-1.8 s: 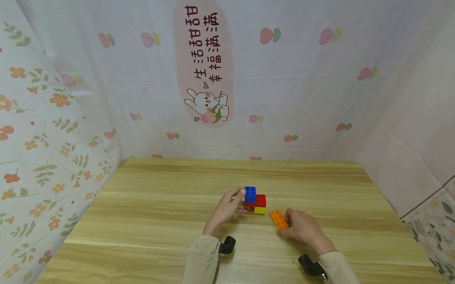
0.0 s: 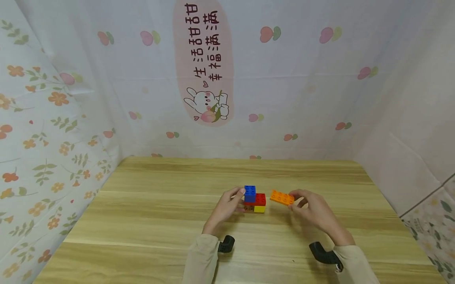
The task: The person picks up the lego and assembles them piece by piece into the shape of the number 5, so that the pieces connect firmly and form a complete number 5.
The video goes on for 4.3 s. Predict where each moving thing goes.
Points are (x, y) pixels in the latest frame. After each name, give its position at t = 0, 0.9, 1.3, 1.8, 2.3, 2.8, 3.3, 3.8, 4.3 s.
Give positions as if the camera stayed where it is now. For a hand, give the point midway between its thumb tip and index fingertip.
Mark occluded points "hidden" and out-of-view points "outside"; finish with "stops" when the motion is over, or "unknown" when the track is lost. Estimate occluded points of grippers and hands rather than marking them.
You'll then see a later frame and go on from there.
flat orange lego plate: (282, 198) (261, 187) (258, 188) stops
right hand: (291, 202) (270, 190) (267, 190) stops

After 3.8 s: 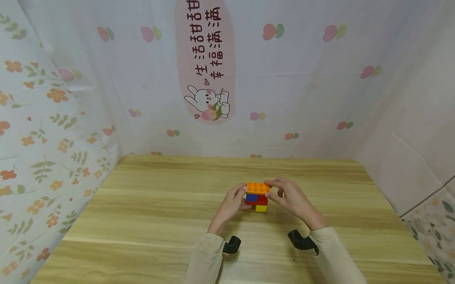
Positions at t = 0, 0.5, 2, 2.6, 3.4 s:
flat orange lego plate: (258, 189) (257, 189) (257, 189) (257, 175) (258, 185)
blue, red and yellow lego stack: (257, 204) (257, 204) (257, 204) (257, 194) (260, 202)
left hand: (251, 186) (250, 186) (251, 205) (252, 193) (256, 201)
right hand: (267, 190) (266, 191) (269, 210) (267, 196) (268, 202)

